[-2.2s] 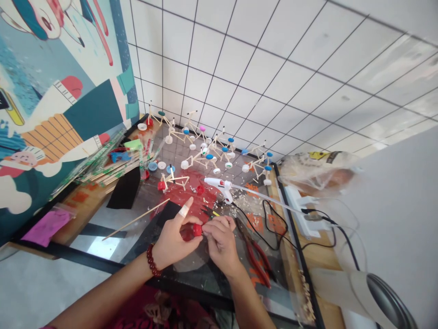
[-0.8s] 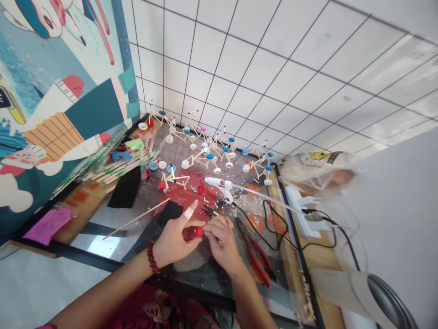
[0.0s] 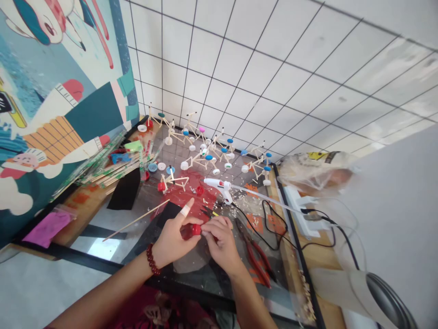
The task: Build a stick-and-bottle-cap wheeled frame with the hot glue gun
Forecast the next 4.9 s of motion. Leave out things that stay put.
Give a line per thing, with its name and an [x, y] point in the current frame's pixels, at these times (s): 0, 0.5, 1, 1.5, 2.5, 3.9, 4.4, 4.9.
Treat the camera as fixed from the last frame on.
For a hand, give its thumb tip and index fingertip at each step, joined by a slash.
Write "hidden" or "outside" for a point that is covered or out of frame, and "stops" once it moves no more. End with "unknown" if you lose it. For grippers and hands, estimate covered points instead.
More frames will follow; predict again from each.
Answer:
left hand: [197, 235]/[194, 198] [190, 232]/[194, 204] [194, 227]/[203, 226] [196, 227]/[198, 232] [191, 229]/[200, 236] [182, 230]/[190, 211] [182, 229]/[184, 209] unknown
right hand: [204, 229]/[198, 233] [205, 242]/[211, 212] [205, 236]/[206, 224] [203, 236]/[204, 223] [198, 243]/[199, 227] [200, 237]/[201, 227] [207, 230]/[206, 221] [207, 233]/[210, 221]

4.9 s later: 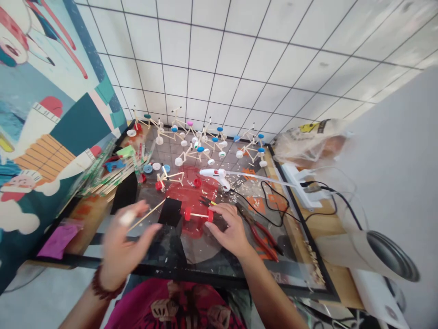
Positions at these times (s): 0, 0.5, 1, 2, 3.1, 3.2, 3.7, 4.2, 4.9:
stick axle with two red bottle-cap wheels: [198, 216] [193, 225] [196, 230] [195, 227] [195, 221] [195, 221] [195, 221] [195, 221] [201, 214]
right hand: [208, 221]/[208, 210] [202, 227]/[198, 221] [205, 223]/[198, 226] [205, 222]/[199, 225] [247, 232]/[245, 229] [236, 221]/[235, 220] [233, 200]/[222, 208] [260, 229]/[264, 226] [202, 226]/[209, 220]

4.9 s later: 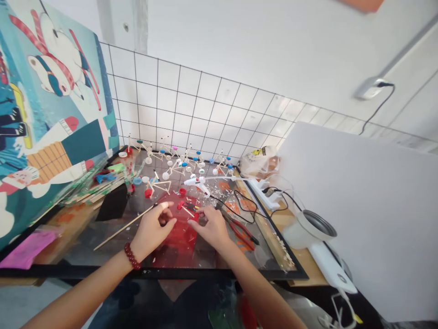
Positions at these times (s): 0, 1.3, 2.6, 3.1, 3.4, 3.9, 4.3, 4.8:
stick axle with two red bottle-cap wheels: [188, 212] [176, 199] [188, 215] [187, 219] [190, 215] [189, 216] [186, 214] [191, 202]
left hand: [177, 220]/[176, 206] [180, 195]/[168, 179] [192, 215]/[183, 191] [193, 215]/[184, 194] [193, 214]/[182, 191] [194, 213]/[181, 192] [191, 206]/[180, 190] [189, 206]/[183, 190]
right hand: [190, 221]/[196, 215] [278, 205]/[279, 213] [192, 207]/[186, 206] [190, 207]/[185, 206] [190, 212]/[188, 207] [188, 213]/[186, 208] [196, 204]/[193, 200] [196, 211]/[192, 203]

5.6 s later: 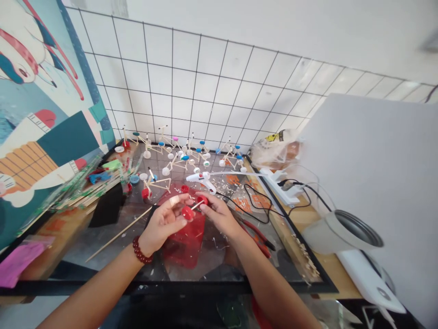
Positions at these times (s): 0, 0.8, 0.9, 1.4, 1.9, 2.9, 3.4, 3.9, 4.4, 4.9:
stick axle with two red bottle-cap wheels: [195, 207] [192, 211] [192, 213] [194, 211] [194, 215] [198, 208] [190, 214] [190, 217] [190, 219] [197, 208]
left hand: [189, 220]/[189, 197] [189, 221]/[190, 200] [191, 224]/[191, 201] [193, 227]/[194, 199] [197, 233]/[194, 201] [191, 225]/[189, 198] [188, 214]/[186, 197] [189, 219]/[188, 198] [189, 221]/[186, 195] [183, 209]/[178, 190]
right hand: [199, 206]/[194, 195] [192, 209]/[192, 203] [192, 209]/[192, 203] [192, 209]/[193, 213] [190, 213]/[190, 215] [194, 206]/[195, 210] [197, 214]/[191, 215] [198, 214]/[190, 215] [197, 215]/[189, 217] [194, 206]/[195, 211]

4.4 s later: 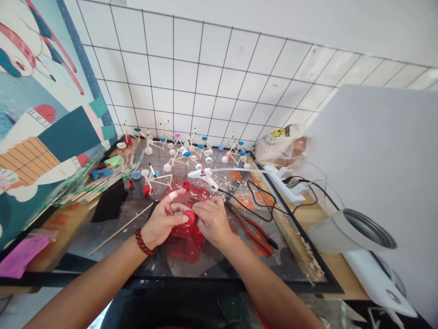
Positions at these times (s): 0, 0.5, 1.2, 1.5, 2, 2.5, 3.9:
stick axle with two red bottle-cap wheels: [191, 216] [198, 205] [197, 207] [195, 208] [193, 210] [200, 202] [190, 211]
left hand: [190, 218]/[186, 191] [183, 205]/[179, 186] [193, 219]/[193, 195] [193, 222]/[195, 198] [193, 222]/[186, 192] [197, 227]/[181, 186] [185, 206]/[179, 188]
right hand: [197, 212]/[189, 214] [195, 203]/[196, 208] [195, 205]/[197, 208] [195, 206]/[196, 209] [193, 208]/[194, 211] [198, 201]/[200, 205] [190, 213]/[188, 205]

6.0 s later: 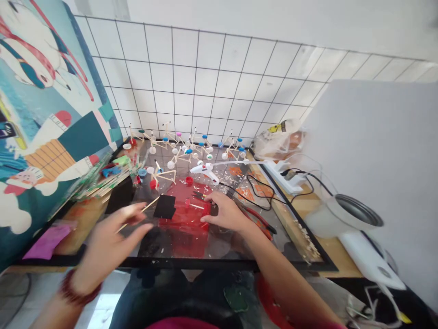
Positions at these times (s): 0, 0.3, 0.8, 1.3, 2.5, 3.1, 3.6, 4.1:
left hand: [144, 227]/[142, 208] [186, 209]/[188, 186] [186, 210]/[190, 185] [188, 212]/[192, 188] [169, 190]/[165, 175] [182, 208]/[193, 204] [205, 254]/[199, 250] [200, 253]/[202, 249]
right hand: [202, 221]/[204, 203] [200, 217]/[200, 205] [203, 217]/[201, 197] [203, 214]/[201, 205] [226, 189]/[229, 182] [226, 189]/[226, 181] stops

